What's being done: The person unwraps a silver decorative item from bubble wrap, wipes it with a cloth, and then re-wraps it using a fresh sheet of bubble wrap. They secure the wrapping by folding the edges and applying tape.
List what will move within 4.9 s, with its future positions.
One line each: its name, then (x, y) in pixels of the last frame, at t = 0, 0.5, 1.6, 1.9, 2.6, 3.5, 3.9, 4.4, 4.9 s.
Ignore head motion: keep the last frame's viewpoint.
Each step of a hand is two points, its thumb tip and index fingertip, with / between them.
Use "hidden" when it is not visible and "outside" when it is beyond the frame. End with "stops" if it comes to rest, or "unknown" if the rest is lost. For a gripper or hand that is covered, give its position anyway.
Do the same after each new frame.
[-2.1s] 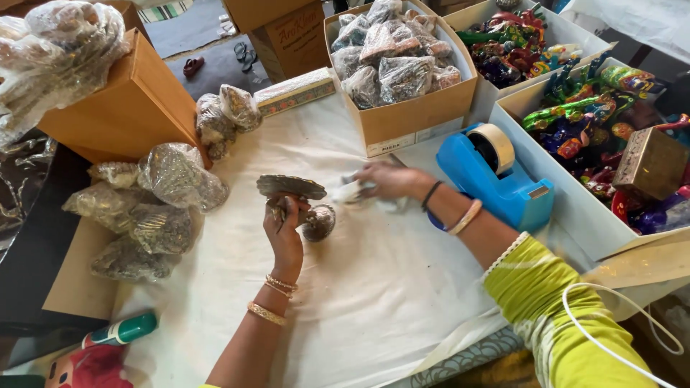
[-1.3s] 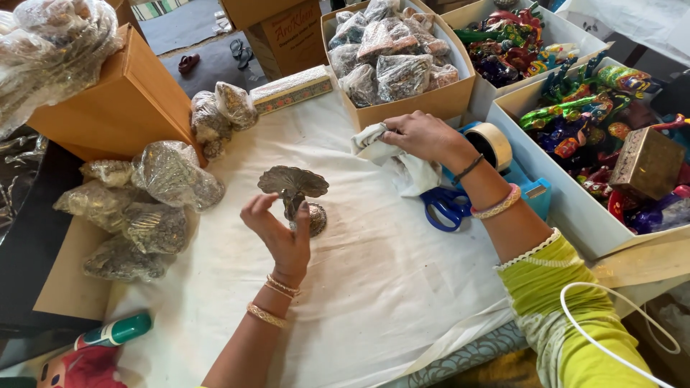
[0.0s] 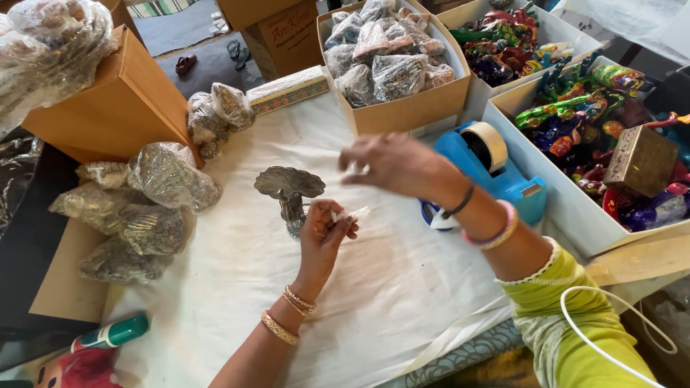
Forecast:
silver peacock-shaped stand: (292, 196) (292, 196) (292, 196) (292, 196) (292, 196) (292, 196) (292, 196) (295, 161) (290, 156)
small scrap of clear tape: (351, 214) (339, 217) (347, 182) (321, 225) hidden hidden hidden hidden hidden
left hand: (349, 218)/(340, 211) (348, 218)/(333, 205) outside outside outside (441, 297)/(434, 289) (425, 291)/(436, 278) (441, 337)/(470, 304) (441, 325)/(462, 300)
right hand: (343, 185)/(348, 168) (338, 221)/(330, 196) (331, 180)/(331, 174) (315, 229)/(313, 219) (583, 332)/(587, 339) outside/(487, 381) (312, 175)/(307, 156) (311, 142)/(307, 136) (316, 173)/(311, 164)

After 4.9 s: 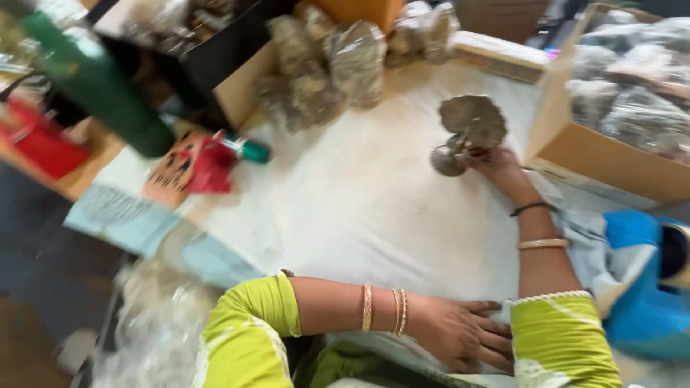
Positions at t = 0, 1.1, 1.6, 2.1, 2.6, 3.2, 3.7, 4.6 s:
silver peacock-shaped stand: (467, 131) (479, 134) (500, 143) stops
small crumpled plastic wrap piece: hidden hidden (168, 319) (299, 247) (368, 232) (405, 239) (405, 239) hidden
left hand: (474, 371)/(513, 373) (231, 345)/(217, 321) (169, 303)/(166, 296) (285, 240)/(278, 225) (332, 243)/(349, 227) (132, 340)/(137, 336) (164, 296)/(162, 288) (123, 301)/(113, 285)
right hand: (466, 162)/(468, 152) (478, 153)/(483, 142) (493, 151)/(497, 133) (497, 155)/(481, 150) (397, 225)/(384, 181) (447, 173)/(434, 160) (435, 196)/(420, 177) (400, 237)/(376, 208)

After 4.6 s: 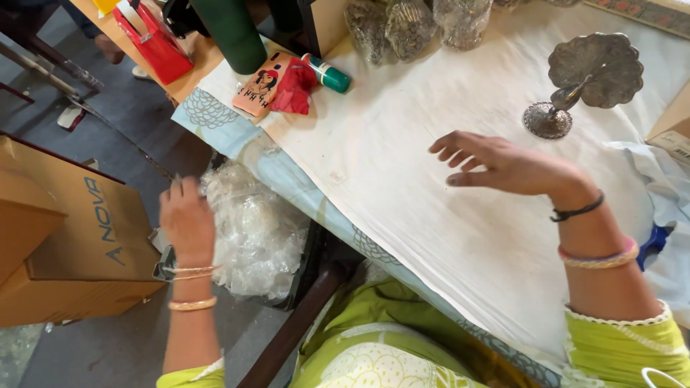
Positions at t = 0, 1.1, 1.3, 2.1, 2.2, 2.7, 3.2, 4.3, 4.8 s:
bubble wrap sheet: hidden (261, 215) (291, 215) (601, 98) (627, 105) (641, 67) (577, 104) (623, 49) (625, 63)
left hand: (198, 197)/(193, 182) (262, 208)/(258, 201) (275, 207)/(270, 197) outside outside/(605, 30) outside outside outside outside
right hand: (448, 181)/(430, 150) (446, 179)/(432, 156) (399, 197)/(388, 166) outside outside outside (598, 86)/(600, 68) outside/(688, 48) (673, 50)/(666, 53)

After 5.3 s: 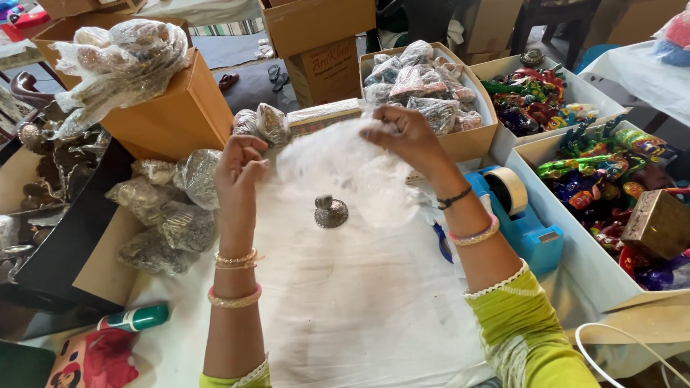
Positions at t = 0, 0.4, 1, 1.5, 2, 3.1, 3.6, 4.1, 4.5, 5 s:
bubble wrap sheet: (343, 170) (364, 203) (307, 171) (269, 167) (294, 203) (279, 204) (321, 201) (341, 162) (331, 153) (306, 164)
bubble wrap piece: hidden hidden (381, 160) (401, 132) (382, 218) (382, 218) hidden hidden hidden hidden
left hand: (261, 163)/(261, 150) (331, 185)/(329, 162) (262, 146)/(260, 151) (216, 135)/(215, 141) (260, 156)/(262, 149) (267, 158)/(276, 154) (290, 172)/(291, 152) (258, 156)/(270, 164) (307, 166)/(302, 134) (251, 158)/(248, 123)
right hand: (362, 137)/(371, 137) (345, 181)/(342, 155) (379, 127)/(381, 100) (421, 80)/(432, 70) (342, 151)/(333, 155) (338, 165)/(323, 145) (335, 176)/(342, 177) (367, 122)/(364, 122) (361, 134)/(353, 126) (343, 145)/(344, 150)

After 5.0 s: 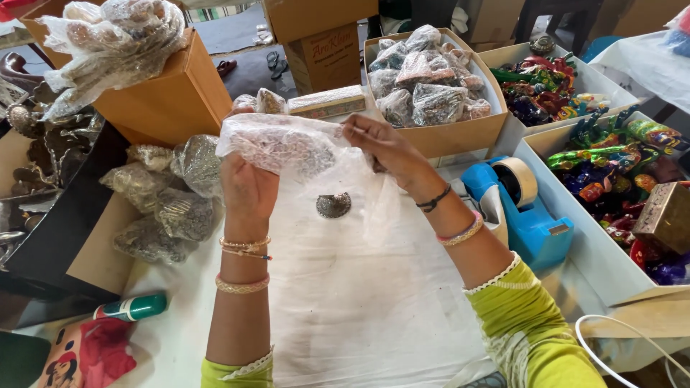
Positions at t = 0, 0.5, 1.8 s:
bubble wrap sheet: (307, 153) (331, 125) (316, 141)
left hand: (250, 145)/(247, 109) (326, 157)/(331, 126) (276, 135)/(268, 125)
right hand: (346, 134)/(346, 139) (377, 112)/(370, 103) (337, 153)/(338, 139)

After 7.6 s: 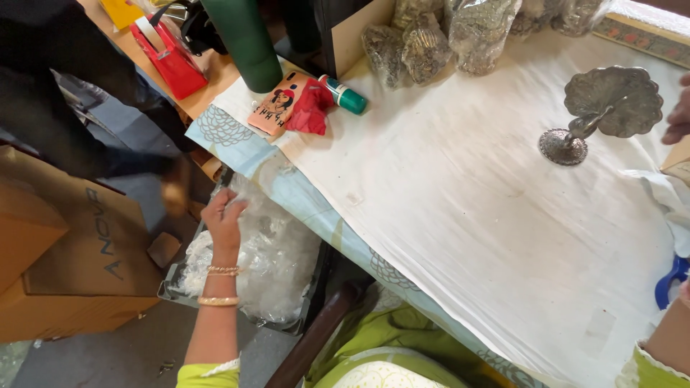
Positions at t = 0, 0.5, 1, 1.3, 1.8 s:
bubble wrap sheet: hidden (247, 224) (391, 208) (541, 99) (670, 127)
left hand: (243, 201)/(240, 202) (219, 218)/(222, 207) (363, 213)/(380, 181) (530, 159)/(579, 85) (659, 65)/(678, 12)
right hand: (664, 88)/(659, 92) (644, 104)/(644, 108) (468, 191)/(456, 152) (667, 111)/(616, 90) outside

